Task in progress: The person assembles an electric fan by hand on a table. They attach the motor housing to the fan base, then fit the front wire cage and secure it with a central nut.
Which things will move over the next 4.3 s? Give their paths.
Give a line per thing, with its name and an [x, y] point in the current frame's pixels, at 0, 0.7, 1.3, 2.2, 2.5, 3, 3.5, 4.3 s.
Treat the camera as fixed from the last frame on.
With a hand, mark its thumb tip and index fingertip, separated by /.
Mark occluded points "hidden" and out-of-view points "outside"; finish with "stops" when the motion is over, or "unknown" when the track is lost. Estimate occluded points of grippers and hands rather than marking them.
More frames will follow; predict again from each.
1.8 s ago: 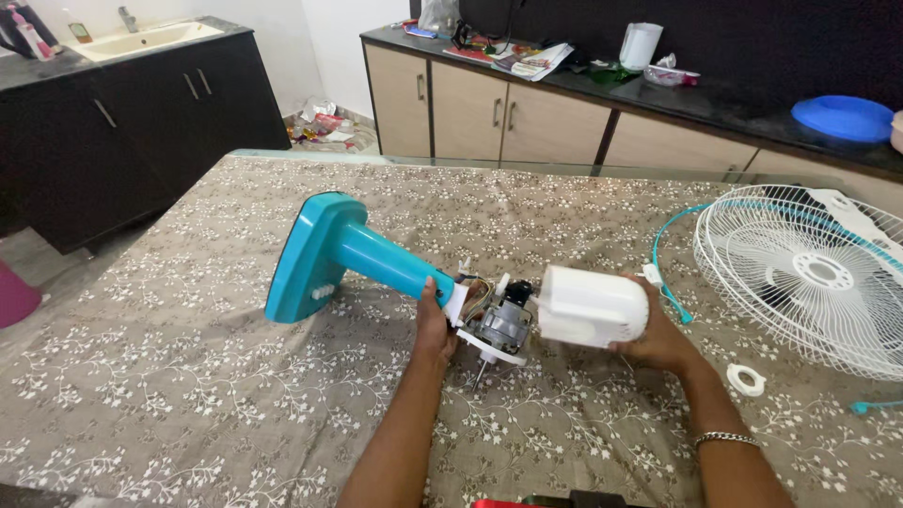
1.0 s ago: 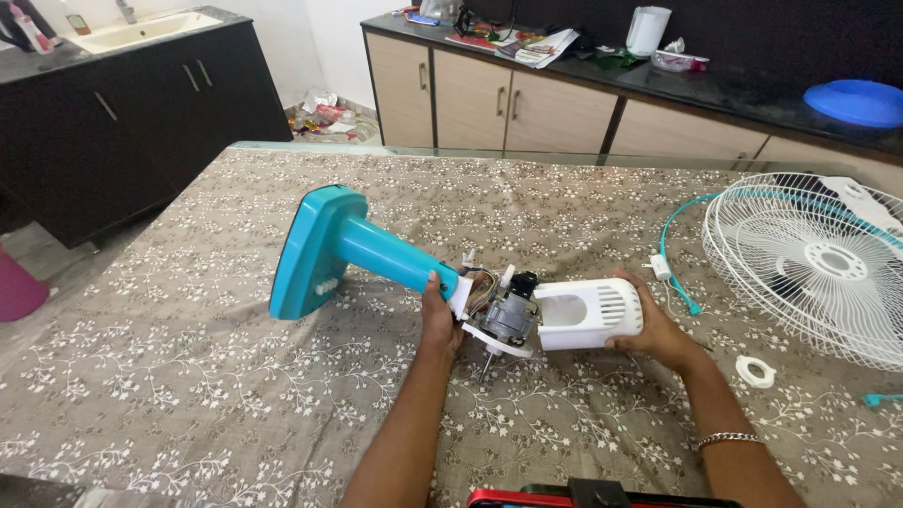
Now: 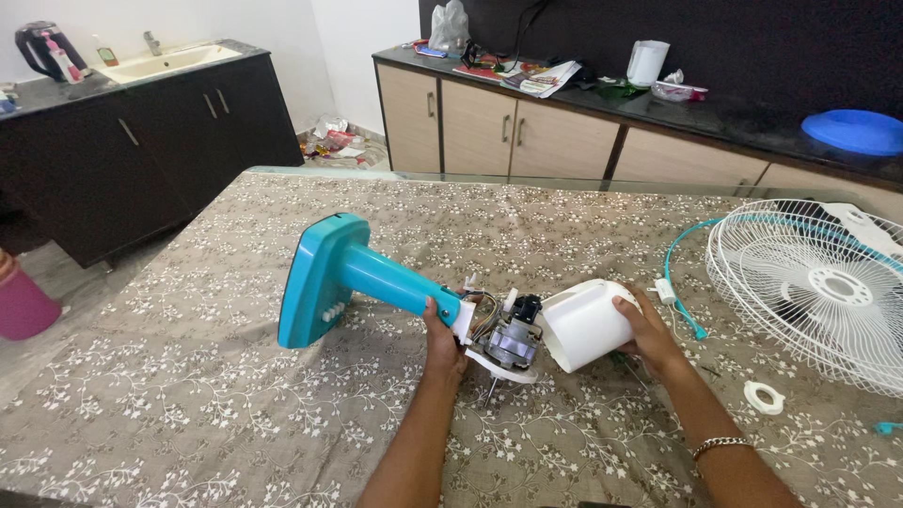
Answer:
teal fan stand with motor: [395, 284] [393, 282] [398, 281] [393, 273] [396, 278] [416, 265] [406, 280] [404, 327]
white plastic motor housing: [587, 323] [546, 313] [530, 327] [527, 329] [528, 329] [527, 334] [537, 322] [536, 337]
left hand: [426, 298]/[461, 293] [427, 298]/[463, 293] [433, 293]/[476, 290] [435, 287]/[448, 288] [435, 291]/[466, 289] [453, 285]/[467, 291] [442, 277]/[476, 286] [469, 316]/[482, 315]
right hand: [620, 301]/[634, 288] [574, 284]/[577, 269] [556, 290]/[559, 279] [546, 311]/[546, 276] [552, 308]/[547, 282] [548, 318]/[548, 279] [533, 378]/[552, 319] [546, 348]/[560, 289]

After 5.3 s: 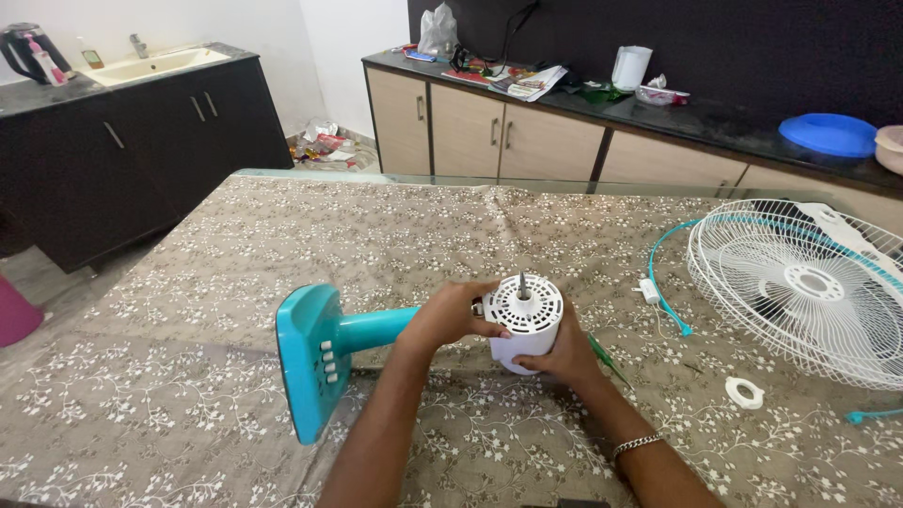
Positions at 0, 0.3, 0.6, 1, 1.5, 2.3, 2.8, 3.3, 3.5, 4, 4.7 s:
white plastic motor housing: [525, 334] [526, 335] [529, 310] [529, 326] [526, 324] [518, 330] [522, 335] [528, 329] [532, 327] stops
left hand: [507, 341]/[501, 281] [503, 339]/[496, 281] [499, 327]/[497, 267] [507, 334]/[500, 276] [508, 328]/[494, 272] [493, 323]/[481, 281] [498, 343]/[484, 293] [529, 367]/[514, 274] [529, 373]/[514, 274] [527, 366]/[514, 275] [519, 357]/[516, 271]
right hand: [516, 362]/[557, 290] [511, 355]/[565, 290] [517, 341]/[558, 282] [519, 347]/[564, 290] [517, 342]/[563, 286] [511, 349]/[553, 278] [511, 358]/[560, 296] [521, 362]/[559, 305] [520, 362]/[576, 295] [523, 359]/[553, 293] [528, 353]/[555, 295]

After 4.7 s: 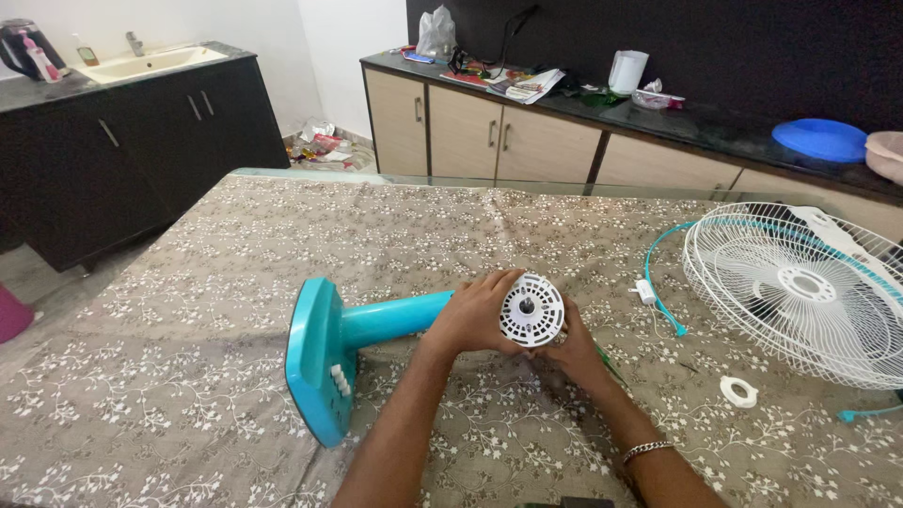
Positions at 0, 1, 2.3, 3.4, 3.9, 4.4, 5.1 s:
white wire fan cage with open hub: [806, 285] [810, 285] [644, 185] [512, 294] [511, 307] stops
left hand: [519, 354]/[516, 269] [524, 360]/[523, 270] [511, 348]/[502, 270] [492, 328]/[484, 277] [481, 327]/[478, 284] [369, 308]/[397, 290] [395, 353]/[377, 319]
right hand: [527, 350]/[554, 293] [767, 350]/[780, 338] [693, 346]/[702, 350] [617, 429]/[596, 366] [512, 293]/[516, 282] [514, 290]/[517, 283] [513, 284]/[516, 281]

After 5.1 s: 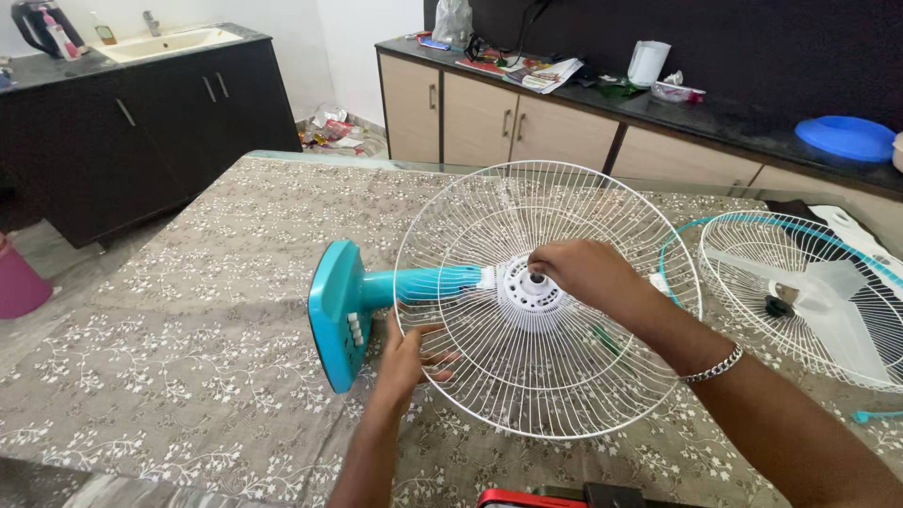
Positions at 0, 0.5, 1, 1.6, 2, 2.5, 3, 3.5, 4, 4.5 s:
white plastic ring nut: [755, 381] [755, 381] [755, 381] [755, 381] [755, 381] [755, 381] [755, 381] [747, 377] [735, 300] [565, 280]
left hand: [413, 332]/[395, 299] [418, 328]/[396, 299] [538, 303]/[524, 261] [550, 305]/[544, 296] [548, 291]/[540, 284] [552, 289]/[541, 283] [547, 290]/[539, 282] [550, 290]/[542, 281] [551, 291]/[541, 278] [541, 288]/[530, 245]
right hand: [533, 269]/[535, 267] [539, 271]/[531, 265] [533, 271]/[541, 264] [659, 252]/[676, 235] [645, 217]/[644, 208] [653, 200]/[659, 185] [714, 310]/[717, 303] [719, 388]/[728, 363] [706, 320]/[726, 288] [546, 304]/[546, 268]

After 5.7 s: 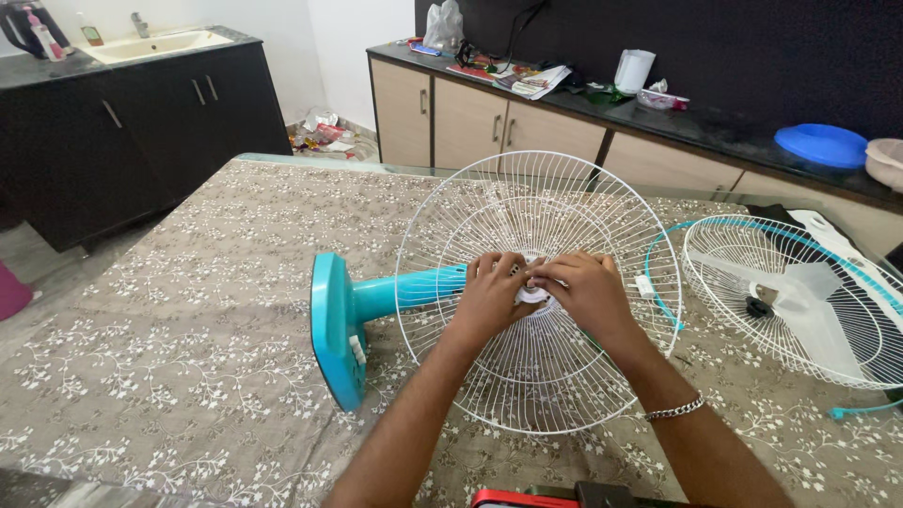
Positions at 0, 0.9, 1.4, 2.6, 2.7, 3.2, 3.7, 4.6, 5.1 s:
left hand: [544, 308]/[542, 260] [548, 297]/[538, 249] [550, 299]/[540, 248] [542, 299]/[547, 251] [539, 298]/[543, 259] [551, 317]/[544, 265] [544, 322]/[532, 247] [532, 326]/[527, 239] [532, 328]/[528, 239]
right hand: [537, 285]/[537, 276] [658, 258]/[674, 240] [654, 249]/[660, 245] [654, 237]/[666, 224] [655, 237]/[665, 224] [654, 234]/[661, 217] [646, 235]/[673, 213] [529, 296]/[554, 276] [522, 296]/[548, 262]

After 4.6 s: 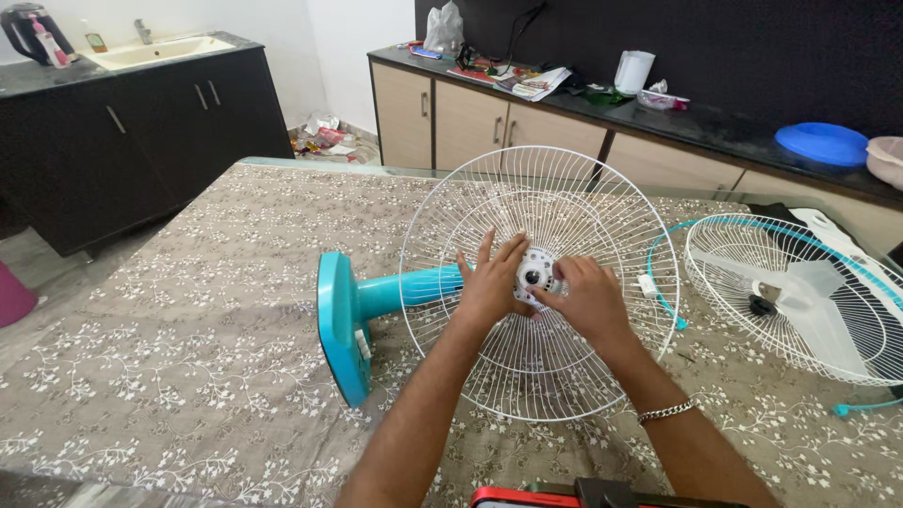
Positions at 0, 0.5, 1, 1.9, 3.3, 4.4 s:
right hand: [529, 296]/[553, 276] [522, 296]/[547, 262] [528, 302]/[553, 269] [525, 307]/[542, 269] [522, 306]/[539, 266] [526, 302]/[532, 260]

